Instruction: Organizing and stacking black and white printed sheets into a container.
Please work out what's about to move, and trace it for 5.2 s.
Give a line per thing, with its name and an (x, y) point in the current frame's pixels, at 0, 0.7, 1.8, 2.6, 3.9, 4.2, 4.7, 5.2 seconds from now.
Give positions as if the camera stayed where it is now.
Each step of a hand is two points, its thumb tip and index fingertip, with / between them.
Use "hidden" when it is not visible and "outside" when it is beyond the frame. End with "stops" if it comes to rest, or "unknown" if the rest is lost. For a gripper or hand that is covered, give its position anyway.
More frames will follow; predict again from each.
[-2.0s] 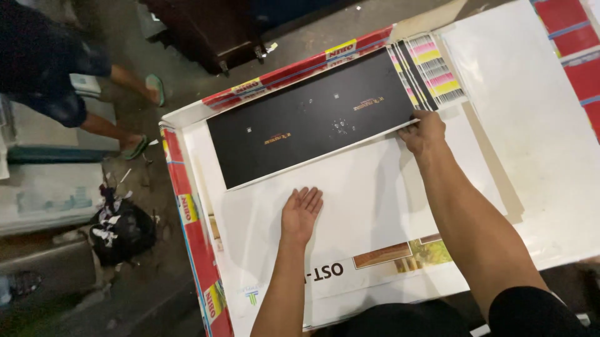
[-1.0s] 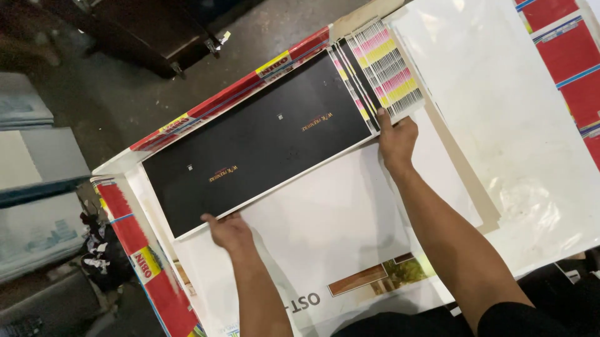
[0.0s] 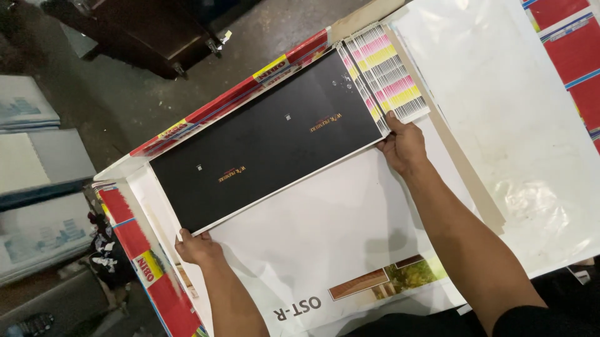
left hand: (180, 232)/(177, 236) (178, 237)/(185, 232) (219, 207)/(227, 201) (213, 208)/(216, 206) (223, 204)/(223, 202) (220, 212)/(220, 205) stops
right hand: (392, 112)/(388, 112) (392, 109)/(386, 113) (383, 118)/(384, 117) (362, 124)/(372, 117) (371, 119)/(369, 101) (372, 109)/(368, 99) (365, 115)/(362, 105) (364, 114)/(361, 106)

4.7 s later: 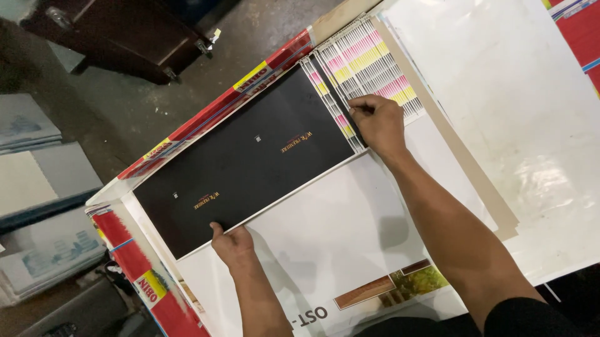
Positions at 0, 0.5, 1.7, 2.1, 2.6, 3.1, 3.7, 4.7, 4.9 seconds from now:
stack of black printed sheets with color bars: (276, 141) (276, 140) (276, 137) (274, 140) (265, 148) (276, 137) (272, 137) (276, 129) (275, 130)
left hand: (212, 224)/(213, 215) (215, 223)/(215, 216) (219, 217)/(210, 217) (199, 229)/(204, 227) (189, 230)/(190, 234) (191, 225)/(200, 217) (311, 175)/(303, 171) (308, 172)/(299, 167) (306, 172)/(297, 167)
right hand: (352, 114)/(347, 104) (351, 113)/(347, 104) (347, 138)/(364, 130) (355, 130)/(353, 126) (355, 135)/(356, 134) (360, 132)/(362, 123) (358, 146)/(364, 130) (373, 166)/(378, 132) (367, 170)/(368, 138)

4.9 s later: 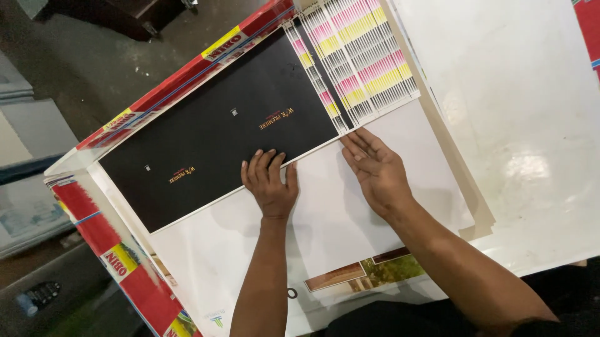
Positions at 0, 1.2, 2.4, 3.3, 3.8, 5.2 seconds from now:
right hand: (356, 165)/(360, 129) (347, 162)/(353, 129) (341, 129)/(338, 129) (342, 125)/(339, 127) (345, 161)/(350, 142) (360, 163)/(373, 119)

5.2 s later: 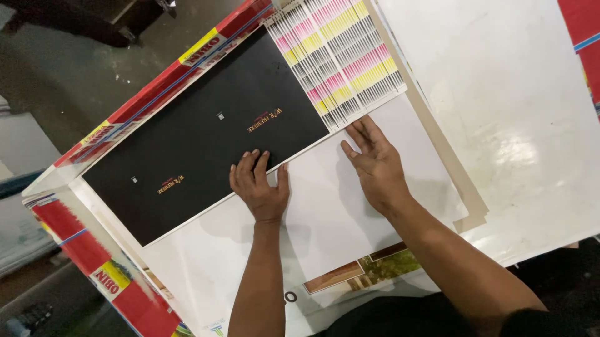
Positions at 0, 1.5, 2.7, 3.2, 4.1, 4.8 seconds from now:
stack of black printed sheets with color bars: (246, 120) (232, 125) stops
right hand: (350, 160)/(361, 113) (358, 162)/(375, 112) (495, 109)/(510, 75) (438, 129)/(439, 105) (337, 165)/(353, 123) (360, 154)/(386, 117)

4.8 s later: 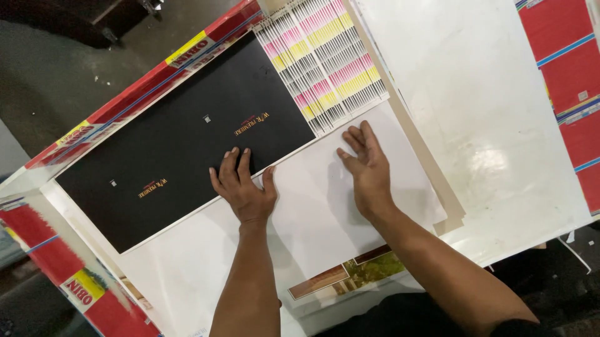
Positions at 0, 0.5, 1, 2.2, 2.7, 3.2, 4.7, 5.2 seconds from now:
right hand: (342, 158)/(366, 124) (349, 149)/(368, 110) (356, 152)/(371, 109) (365, 143)/(379, 109) (385, 130)/(385, 103) (386, 131)/(386, 104) (445, 112)/(445, 86) (443, 114)/(442, 88)

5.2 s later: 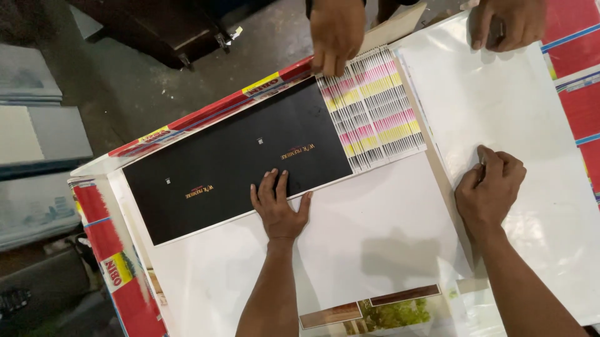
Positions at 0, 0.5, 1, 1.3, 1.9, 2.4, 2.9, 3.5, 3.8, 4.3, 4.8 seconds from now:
right hand: (480, 172)/(481, 148) (477, 171)/(488, 143) (476, 169)/(487, 141) (476, 170)/(488, 142) (478, 171)/(492, 144) (480, 171)/(494, 143) (479, 169)/(493, 141) (479, 170)/(493, 143) (481, 169)/(496, 140) stops

